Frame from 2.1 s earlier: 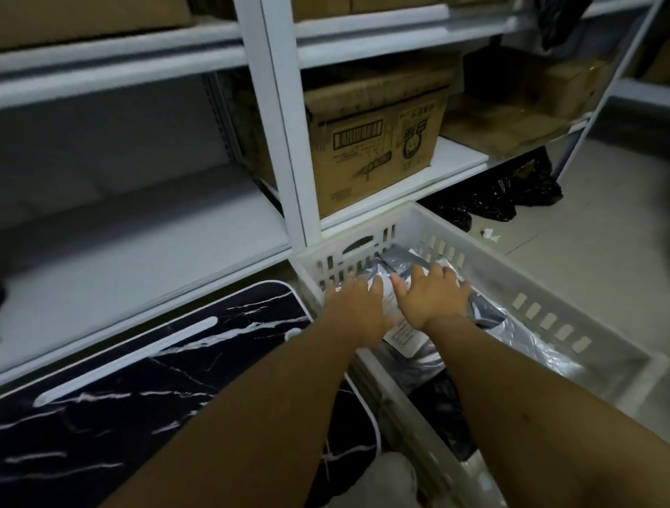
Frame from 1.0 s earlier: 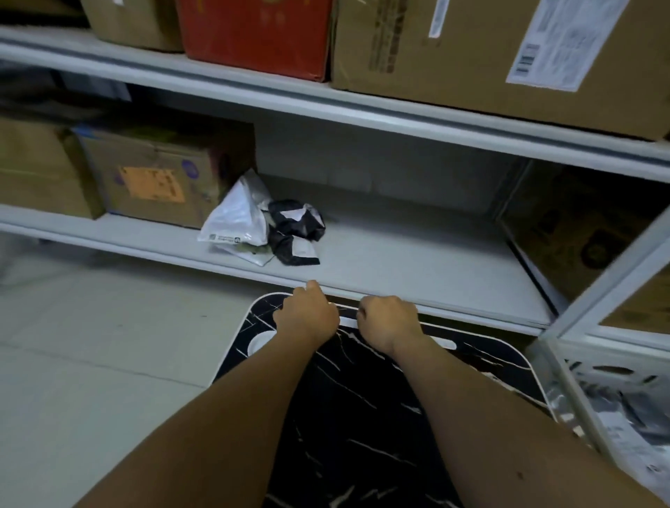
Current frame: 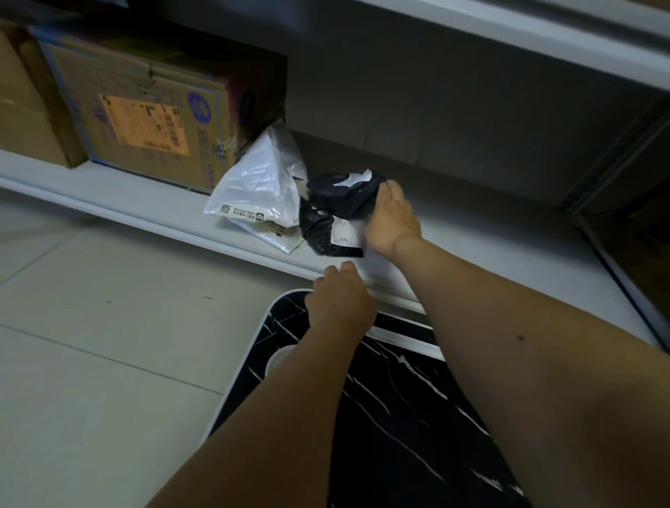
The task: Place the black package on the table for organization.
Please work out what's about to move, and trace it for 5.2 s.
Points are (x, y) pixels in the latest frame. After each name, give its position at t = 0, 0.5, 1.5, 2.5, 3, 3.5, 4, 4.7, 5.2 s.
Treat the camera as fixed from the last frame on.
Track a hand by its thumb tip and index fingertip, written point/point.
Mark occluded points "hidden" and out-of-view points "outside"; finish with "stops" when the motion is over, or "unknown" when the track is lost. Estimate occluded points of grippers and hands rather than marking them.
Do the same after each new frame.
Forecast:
larger black mailer with barcode label: (345, 194) (456, 270) (516, 495) (476, 474) (457, 455) (455, 450) (443, 466) (437, 464) (456, 480)
left hand: (353, 292)/(347, 274) (410, 341)/(408, 316) (511, 495)/(532, 427) (486, 480)/(454, 443) (445, 437)/(414, 391) (401, 458)/(388, 455) (404, 457)/(359, 485) (411, 389)/(400, 400) (490, 498)/(479, 426)
right hand: (379, 219)/(378, 192) (519, 329)/(511, 277) outside (555, 492)/(565, 470) (510, 489)/outside outside outside (537, 442)/(524, 447) (496, 479)/(494, 434)

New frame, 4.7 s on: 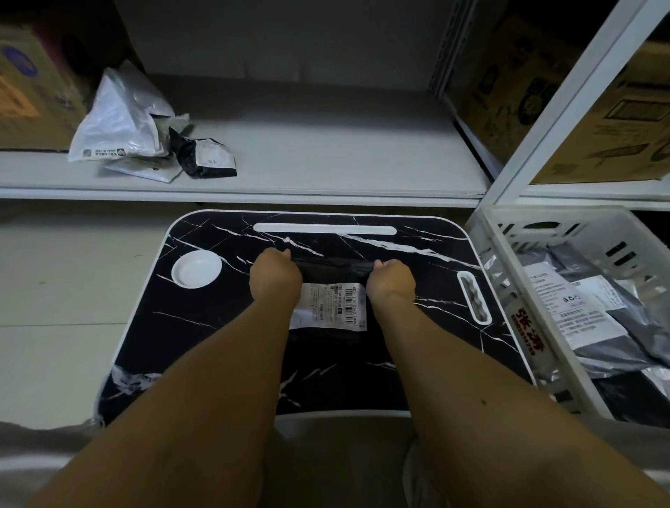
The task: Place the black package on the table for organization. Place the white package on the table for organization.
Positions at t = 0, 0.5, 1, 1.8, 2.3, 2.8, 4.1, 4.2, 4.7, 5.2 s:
larger black mailer with barcode label: (329, 304) (330, 302) (324, 306) (325, 306) (362, 288) (370, 290) stops
large white plastic mailer: (117, 118) (117, 118) (117, 118) (117, 118) (117, 118) (117, 118) (102, 67) (110, 48) (264, 124) (285, 256)
left hand: (283, 251)/(283, 264) (336, 296)/(326, 256) (329, 310)/(317, 270) (303, 327)/(292, 282) (307, 297)/(305, 255) (253, 239)/(247, 203) (144, 210)/(110, 173) (146, 206)/(117, 168) (205, 216)/(200, 192) (253, 289)/(249, 288)
right hand: (380, 260)/(379, 270) (334, 281)/(340, 260) (323, 294)/(324, 269) (298, 324)/(297, 288) (349, 311)/(337, 267) (296, 264)/(300, 233) (152, 138)/(121, 84) (162, 126)/(130, 67) (277, 197)/(267, 144) (246, 342)/(244, 310)

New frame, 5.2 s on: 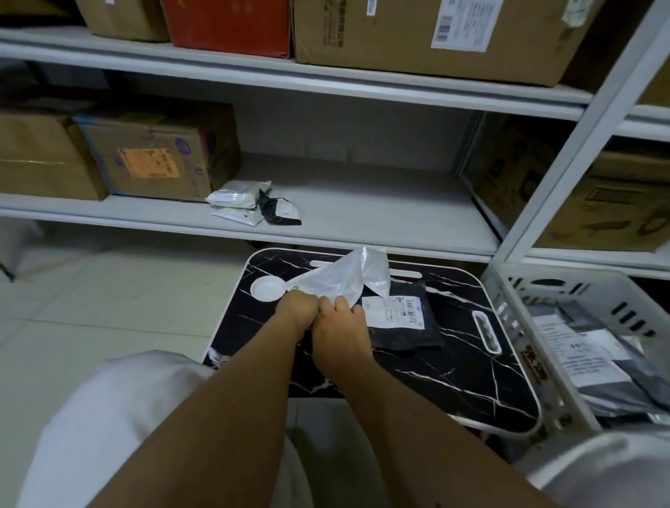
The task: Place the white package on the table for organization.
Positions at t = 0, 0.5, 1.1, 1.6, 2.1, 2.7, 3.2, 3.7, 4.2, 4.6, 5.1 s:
large white plastic mailer: (342, 277) (326, 293) (324, 306) (322, 302) (325, 303) (328, 315) (329, 318) (321, 321) (327, 317) (354, 299) (378, 313)
left hand: (319, 297)/(313, 299) (284, 298)/(263, 283) (331, 315)/(319, 292) (322, 317)/(311, 292) (337, 319)/(318, 300) (341, 314)/(334, 290) (327, 305)/(309, 287) (307, 301)/(284, 287) (276, 308)/(249, 289) (294, 290)/(289, 274) (362, 293)/(352, 270)
right hand: (314, 331)/(312, 310) (357, 301)/(354, 276) (344, 313)/(337, 285) (384, 302)/(396, 291) (395, 302)/(405, 279) (345, 308)/(346, 287) (338, 302)/(351, 290) (321, 309)/(328, 288) (370, 299)/(389, 281) (412, 282)/(413, 273) (390, 288)/(400, 269)

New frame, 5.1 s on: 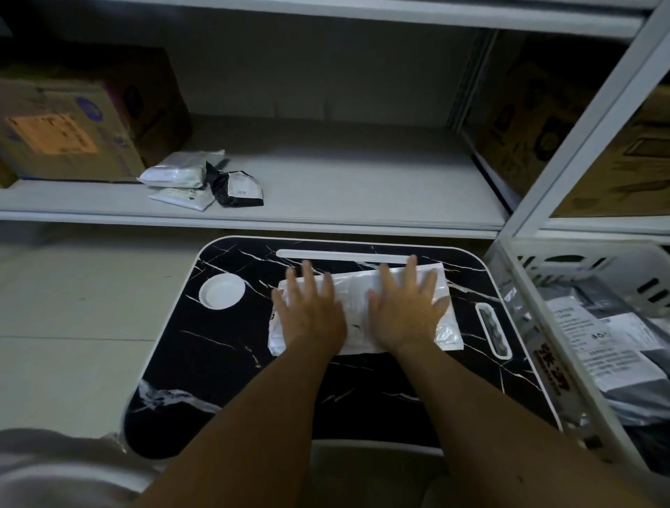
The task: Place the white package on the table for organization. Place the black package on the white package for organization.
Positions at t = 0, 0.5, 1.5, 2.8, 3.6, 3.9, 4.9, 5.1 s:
large white plastic mailer: (362, 309) (358, 312) (377, 326) stops
small black mailer with white label: (236, 188) (236, 188) (225, 185) (310, 295) (313, 283) (321, 316) (309, 328) (305, 332)
left hand: (337, 295)/(324, 264) (351, 319)/(345, 288) (208, 233)/(196, 206) (277, 300)/(271, 274) (261, 277)/(275, 271) (273, 316)/(283, 303) (301, 311)/(286, 276) (306, 339)/(301, 299)
right hand: (373, 287)/(385, 260) (357, 304)/(372, 279) (225, 225)/(218, 204) (353, 280)/(345, 264) (358, 280)/(347, 265) (364, 322)/(349, 310) (315, 311)/(321, 282) (307, 341)/(309, 304)

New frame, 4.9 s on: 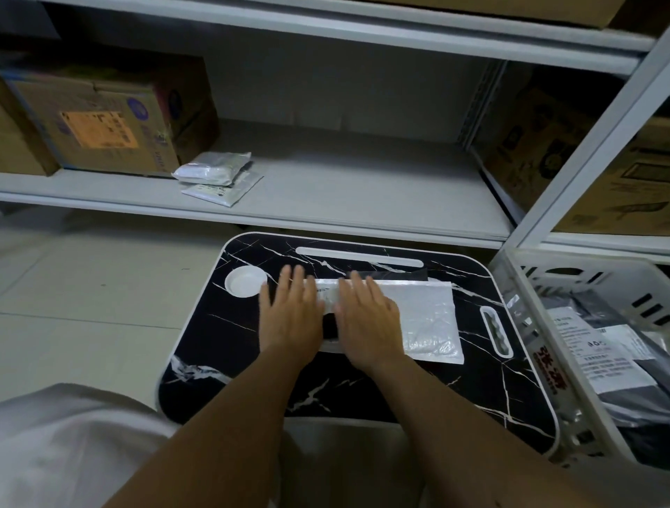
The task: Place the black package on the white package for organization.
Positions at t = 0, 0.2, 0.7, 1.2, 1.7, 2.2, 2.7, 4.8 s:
larger black mailer with barcode label: (389, 275) (389, 275) (389, 275) (389, 275) (389, 275) (431, 258) (441, 264) hidden
large white plastic mailer: (397, 319) (397, 319) (397, 319) (397, 319) (397, 319) (440, 318) (439, 319) outside
small black mailer with white label: (330, 316) (324, 320) (325, 321) (321, 319) (330, 317) (385, 311) (384, 315) outside
left hand: (323, 300)/(310, 269) (325, 328)/(321, 291) (317, 322)/(306, 292) (315, 319)/(309, 291) (316, 301)/(290, 300) (376, 298)/(335, 295) (388, 312)/(378, 313) (648, 439)/(609, 391)
right hand: (337, 300)/(341, 276) (329, 327)/(328, 296) (330, 332)/(332, 301) (321, 314)/(322, 291) (349, 312)/(354, 279) (408, 299)/(461, 289) (413, 304)/(432, 301) (662, 429)/outside

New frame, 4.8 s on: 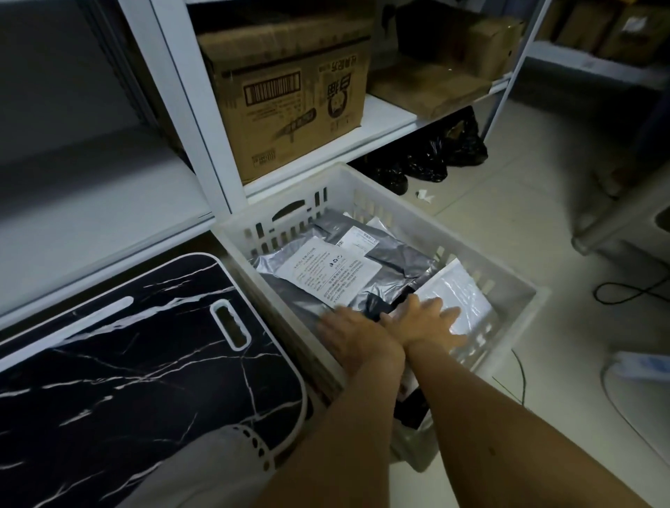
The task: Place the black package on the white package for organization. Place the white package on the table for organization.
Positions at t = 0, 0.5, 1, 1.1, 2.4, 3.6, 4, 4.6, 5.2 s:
large white plastic mailer: (444, 308) (431, 329) (434, 325) (437, 321) hidden hidden hidden (378, 351) (378, 351)
small black mailer with white label: (409, 392) (408, 413) (408, 405) (408, 401) hidden hidden hidden hidden hidden
small glossy white packet: outside outside outside outside outside outside outside (80, 426) (87, 400)
right hand: (383, 311)/(408, 297) (373, 343)/(403, 314) (378, 329)/(400, 320) (394, 313)/(410, 317) outside outside (17, 392)/(16, 369) (132, 424)/(156, 411) (85, 419)/(94, 374)

